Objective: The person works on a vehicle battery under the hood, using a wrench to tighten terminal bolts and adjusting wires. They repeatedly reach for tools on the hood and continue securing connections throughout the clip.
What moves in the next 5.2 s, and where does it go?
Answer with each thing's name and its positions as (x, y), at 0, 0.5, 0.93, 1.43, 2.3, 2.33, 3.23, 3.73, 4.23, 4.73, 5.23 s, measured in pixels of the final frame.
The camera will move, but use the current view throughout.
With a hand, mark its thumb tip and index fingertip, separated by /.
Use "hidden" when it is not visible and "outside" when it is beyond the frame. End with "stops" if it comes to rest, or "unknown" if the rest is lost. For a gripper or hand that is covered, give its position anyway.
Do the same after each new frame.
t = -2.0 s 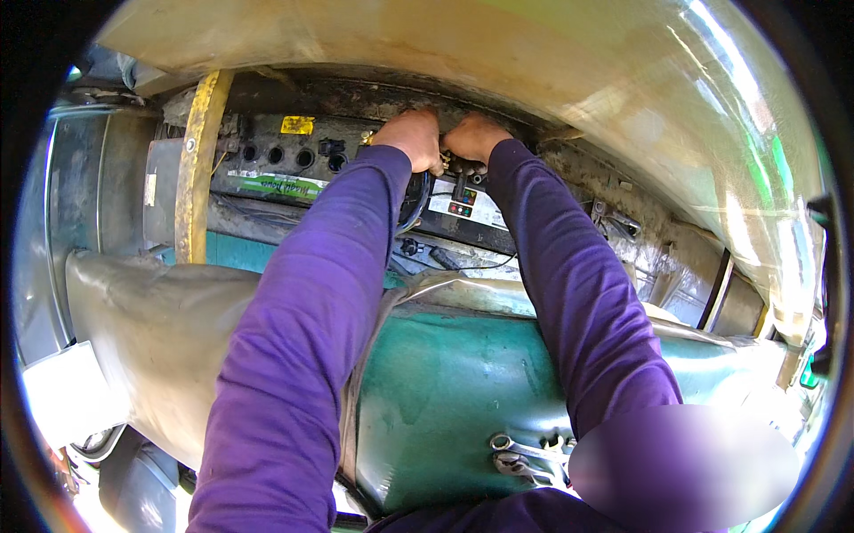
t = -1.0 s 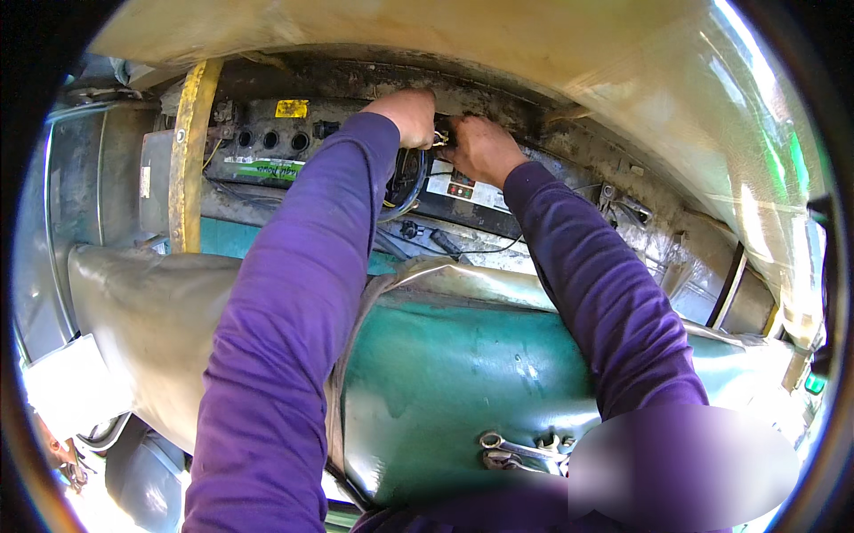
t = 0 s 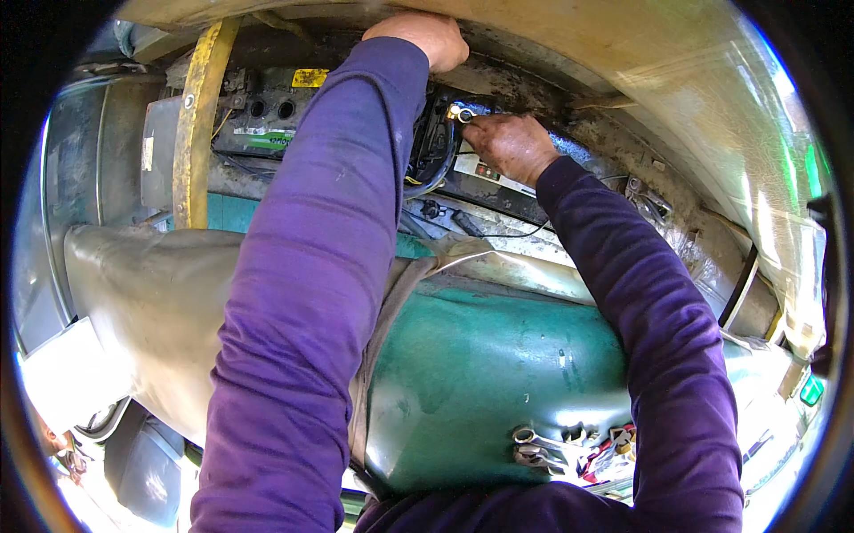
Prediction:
thick black battery cable with brass clamps: (438, 173) (438, 173) (438, 173) (459, 146) (398, 140) (397, 136) (437, 179) (427, 185) (429, 184) (426, 186) (423, 187)
left hand: (449, 42)/(441, 32) (437, 72)/(429, 64) (407, 130)/(400, 122) (427, 208)/(432, 167) (449, 184)/(443, 172) (449, 175)/(442, 165) (450, 138)/(446, 125) (452, 133)/(454, 121) (452, 135)/(453, 123) (449, 134)/(450, 127) (454, 134)/(451, 130)
right hand: (482, 146)/(473, 136) (497, 154)/(507, 146) (577, 149)/(582, 136) (558, 148)/(558, 140) (560, 148)/(558, 140) (562, 147)/(560, 140) (520, 161)/(514, 143) (485, 157)/(484, 140) (484, 156)/(484, 145) (482, 169)/(479, 158) (485, 169)/(478, 161)

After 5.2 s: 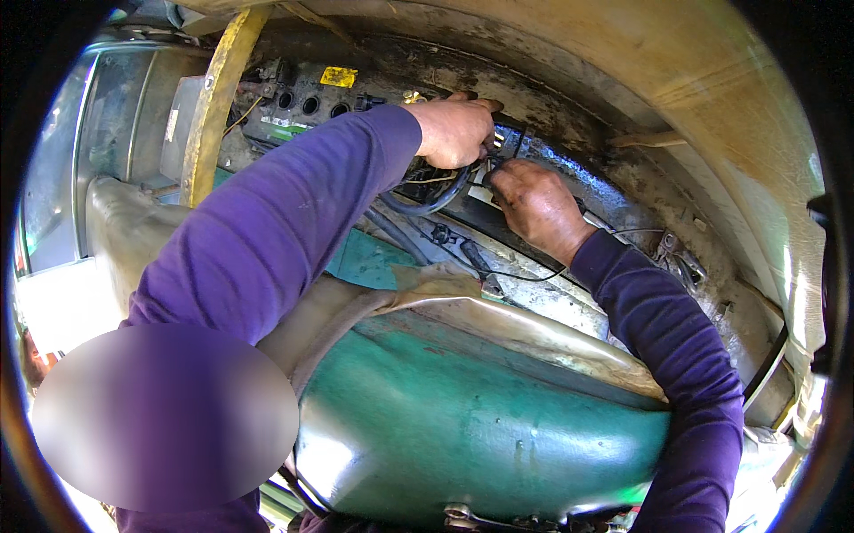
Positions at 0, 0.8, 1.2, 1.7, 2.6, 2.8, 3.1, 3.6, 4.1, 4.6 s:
thin yellowish wire: (434, 180) (434, 181) (435, 178) (434, 178) (433, 177) (434, 179) (431, 179) (432, 180) (434, 178) (485, 162)
left hand: (478, 156)/(478, 152) (464, 158)/(472, 151) (462, 154)/(471, 146) (457, 153)/(468, 147) (470, 155)/(472, 144) (464, 160)/(466, 150) (466, 162)/(470, 150) (472, 161)/(470, 152) (465, 163)/(471, 149) (470, 151)/(480, 142)
right hand: (505, 199)/(499, 189) (501, 183)/(504, 165) (502, 182)/(509, 163) (499, 187)/(505, 161) (489, 194)/(500, 165) (495, 197)/(501, 179) (493, 200)/(503, 184) (486, 199)/(503, 185) (487, 187)/(507, 180) (486, 179)/(507, 175)

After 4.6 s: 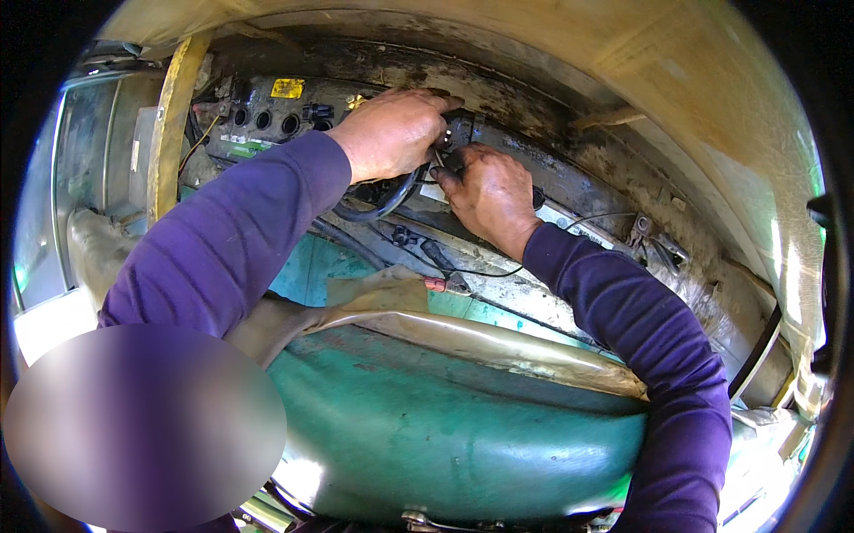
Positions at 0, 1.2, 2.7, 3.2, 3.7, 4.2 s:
thin yellowish wire: (438, 159) (384, 180) stops
left hand: (421, 149)/(432, 138) (416, 158)/(408, 150) (417, 152)/(426, 144) (412, 155)/(432, 144) (416, 154)/(428, 141) (421, 134)/(439, 109)
right hand: (439, 176)/(463, 170) (449, 175)/(461, 165) (441, 171)/(456, 162) (441, 180)/(448, 172) (444, 179)/(449, 169) (443, 180)/(443, 160)

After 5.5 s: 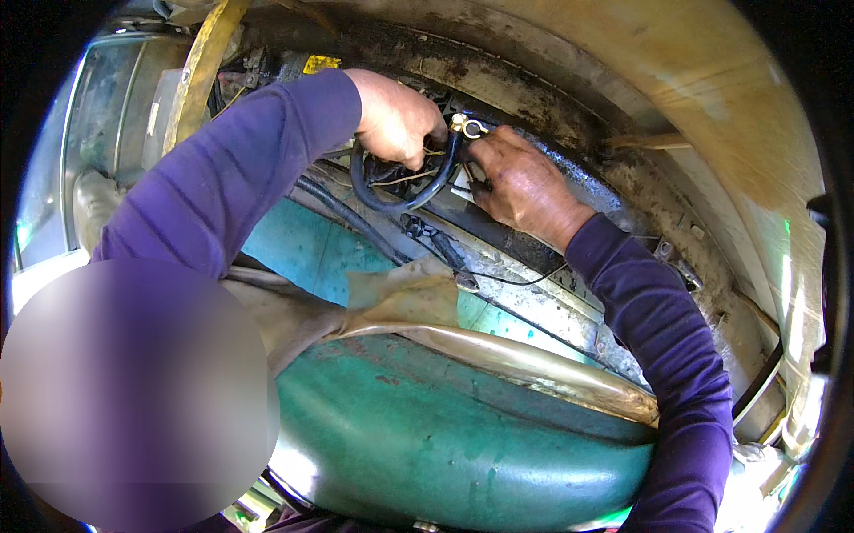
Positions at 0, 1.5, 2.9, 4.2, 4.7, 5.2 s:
left hand: (413, 166)/(422, 145) (450, 154)/(440, 162) (455, 162)/(447, 162) (462, 172)/(460, 158) (468, 171)/(471, 165) (458, 172)/(470, 161)
right hand: (483, 192)/(475, 160) (472, 208)/(471, 170) (476, 201)/(484, 176) (483, 192)/(499, 180) (491, 185)/(481, 193) (492, 174)/(469, 173)

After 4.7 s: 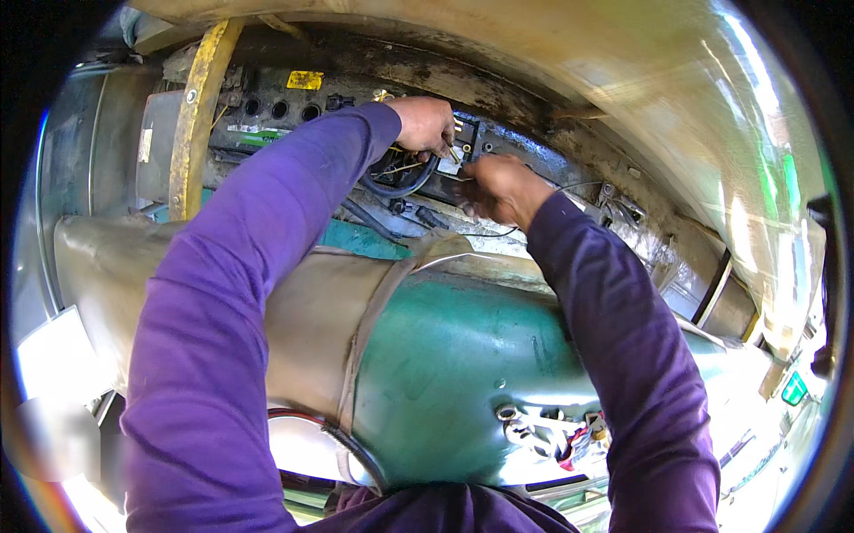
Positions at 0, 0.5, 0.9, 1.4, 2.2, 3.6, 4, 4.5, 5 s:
left hand: (443, 156)/(443, 150) (435, 157)/(442, 147) (431, 159)/(435, 146) (422, 145)/(427, 132) (430, 154)/(440, 146) (417, 135)/(416, 121) (416, 129)/(418, 114) (430, 141)/(441, 111) (448, 141)/(442, 108)
right hand: (464, 164)/(457, 171) (460, 155)/(443, 157) (426, 179)/(427, 173) (449, 166)/(447, 167) (451, 174)/(456, 176) (451, 159)/(446, 157) (445, 151)/(443, 146) (447, 144)/(444, 143) (488, 125)/(489, 128)

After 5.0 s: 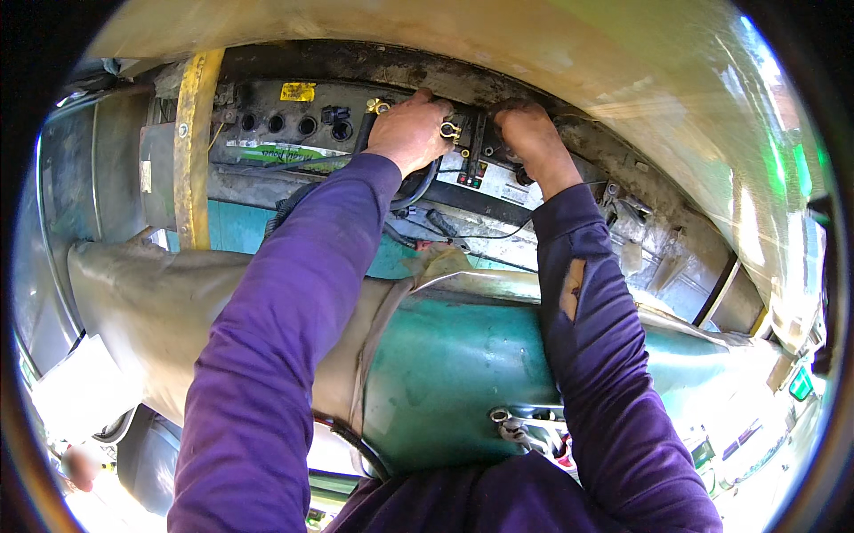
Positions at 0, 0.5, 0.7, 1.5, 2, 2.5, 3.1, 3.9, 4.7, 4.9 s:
thick black battery cable with brass clamps: (416, 192) (421, 192) (421, 191) (422, 179) (415, 183) (420, 182) (421, 181) (422, 172) stops
left hand: (448, 144)/(441, 109) (448, 144)/(442, 119) (445, 141)/(445, 120) (432, 138)/(419, 120) (443, 144)/(417, 134) (446, 146)/(424, 133) (441, 145)/(425, 130) (444, 140)/(428, 118) (443, 140)/(424, 115) (446, 139)/(421, 116)
right hand: (489, 125)/(490, 127) (472, 159)/(476, 145) (469, 158)/(477, 149) (454, 118)/(458, 114) (451, 118)/(457, 113) (457, 123)/(468, 115) (461, 116)/(470, 114) (455, 105)/(462, 107) stops

